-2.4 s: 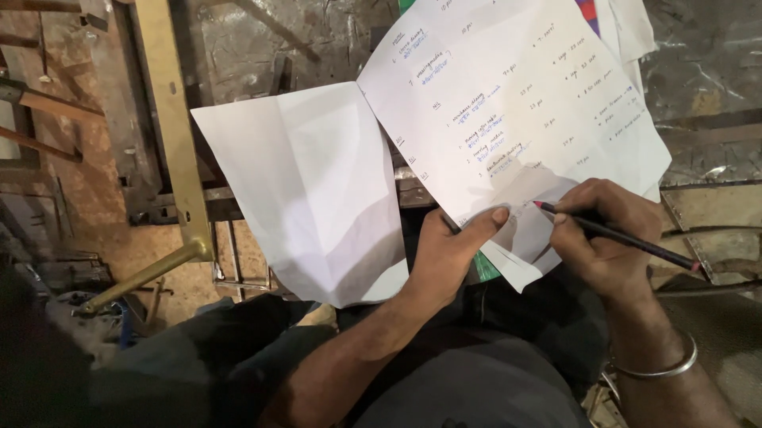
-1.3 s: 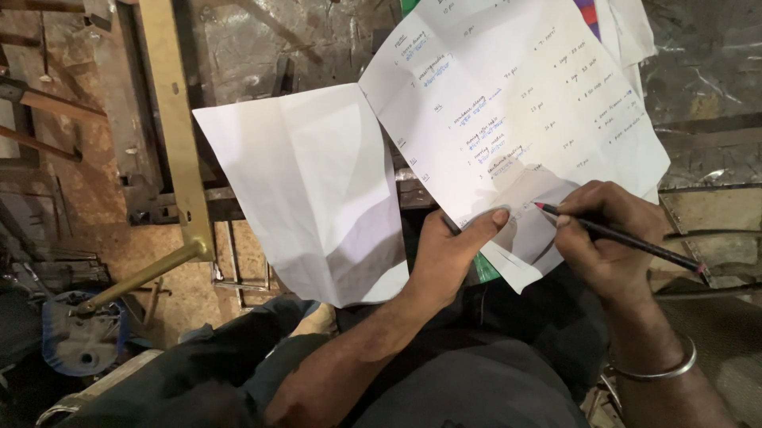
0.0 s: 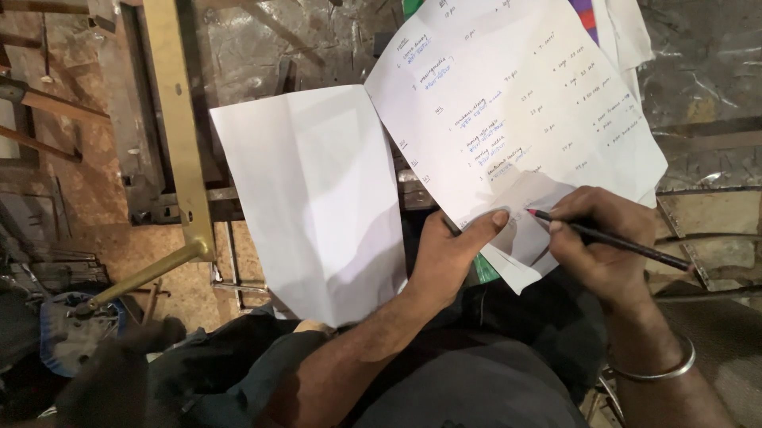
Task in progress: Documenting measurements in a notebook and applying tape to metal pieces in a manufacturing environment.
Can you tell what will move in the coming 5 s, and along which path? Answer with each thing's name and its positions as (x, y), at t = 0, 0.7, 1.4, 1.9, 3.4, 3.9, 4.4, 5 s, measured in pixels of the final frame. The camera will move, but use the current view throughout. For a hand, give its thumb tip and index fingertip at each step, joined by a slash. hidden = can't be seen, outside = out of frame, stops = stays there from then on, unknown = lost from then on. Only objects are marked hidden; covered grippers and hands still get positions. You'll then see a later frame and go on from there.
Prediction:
black pen with red tip: (610, 239) (629, 220) (623, 222) (622, 220) (620, 225) (626, 223) (622, 222) (618, 224)
right hand: (556, 219)/(557, 221) (574, 203)/(577, 205) (568, 208)/(569, 207) (568, 207)/(569, 199) (568, 203)/(572, 202) (574, 197)/(578, 199) (571, 200)/(574, 201) (567, 200)/(570, 204)

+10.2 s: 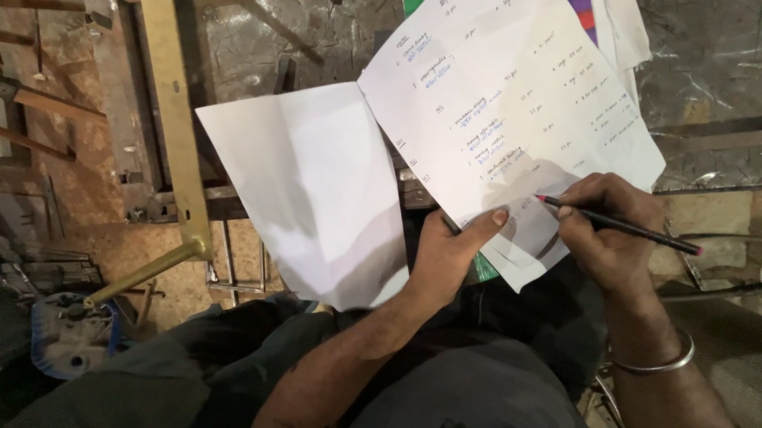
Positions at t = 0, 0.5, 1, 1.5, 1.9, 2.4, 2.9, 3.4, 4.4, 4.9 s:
black pen with red tip: (619, 224) (625, 223) (625, 222) (657, 208) (670, 229) (629, 218) (658, 214) (655, 211) hidden hidden
stapled handwritten sheets: (479, 136) (481, 134) (483, 133) (477, 130) (477, 129) (475, 133) (473, 131) (473, 131) (494, 137) (533, 138)
small white paper slip: (531, 220) (535, 220) (535, 218) (542, 206) (543, 204) (542, 207) (551, 198) (551, 200) (707, 134) (756, 103)
black pen cap: (450, 222) (453, 221) (451, 221) (449, 218) (448, 217) (448, 221) (342, 268) (236, 314) hidden hidden
left hand: (500, 218)/(505, 210) (502, 217)/(507, 211) (502, 217)/(507, 209) (499, 212)/(506, 201) (500, 210)/(501, 199) (495, 212)/(495, 195) (455, 213)/(465, 218) (246, 299)/(258, 283) (509, 322)/(464, 272) (472, 257)/(459, 215)
right hand: (567, 206)/(571, 204) (573, 206)/(574, 208) (577, 195)/(580, 200) (605, 198)/(605, 197) (634, 194)/(621, 181) (583, 195)/(601, 183) (604, 187)/(626, 168) (598, 191)/(620, 166) (727, 191)/(739, 165) outside

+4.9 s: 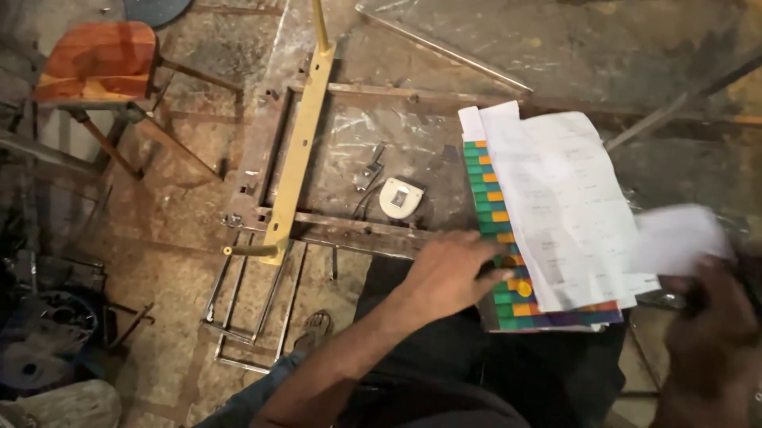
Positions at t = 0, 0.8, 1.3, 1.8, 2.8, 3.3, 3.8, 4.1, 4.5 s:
black pen with red tip: hidden (673, 260) (708, 265) (688, 268) outside outside outside (759, 233) (697, 226)
stapled handwritten sheets: (560, 208) (541, 202) (430, 243) (541, 152) (659, 302) outside outside (672, 290) (623, 269)
small white paper slip: (679, 240) (588, 220) (624, 231) (590, 250) (513, 295) (559, 258) (597, 268) (588, 289) (563, 287)
multicolored Vishal notebook: (518, 238) (518, 238) (518, 238) (518, 238) (518, 238) (701, 252) (761, 264) (719, 256) (639, 227)
black pen cap: hidden hidden hidden hidden hidden hidden (668, 266) (641, 254) (594, 242)
left hand: (510, 277)/(503, 252) (493, 218)/(489, 223) (358, 227)/(369, 216) (440, 183)/(461, 165) (584, 258)/(580, 254) (627, 271)/(635, 249) (673, 309)/(663, 260) (655, 315)/(644, 260) (620, 302)/(617, 247)
right hand: (697, 282)/(695, 274) (622, 244)/(637, 229) (665, 236)/(679, 227) (619, 245)/(624, 231) (718, 294)/(707, 272) outside outside (702, 255)/(686, 216) (641, 240)/(637, 212)

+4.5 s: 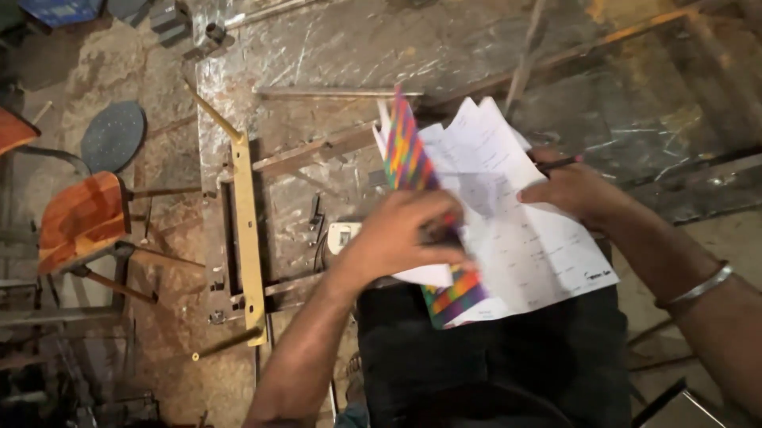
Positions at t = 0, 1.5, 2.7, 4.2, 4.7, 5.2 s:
black pen with red tip: (560, 163) (494, 217) (484, 236) (486, 238) (498, 220) (501, 227)
stapled handwritten sheets: (518, 226) (508, 166) stops
small white paper slip: (426, 275) (428, 233) (435, 237) (437, 256) (438, 249) (441, 241)
multicolored Vishal notebook: (429, 208) (456, 198) stops
left hand: (471, 269)/(461, 220) (402, 249)/(412, 253) (409, 252)/(398, 254) (438, 219)/(447, 217) (431, 218)/(444, 221) (427, 210)/(443, 216)
right hand: (520, 195)/(515, 170) (452, 217)/(461, 193) (458, 221)/(469, 202) (446, 224)/(449, 204) (456, 221)/(466, 195) (458, 225)/(469, 198)

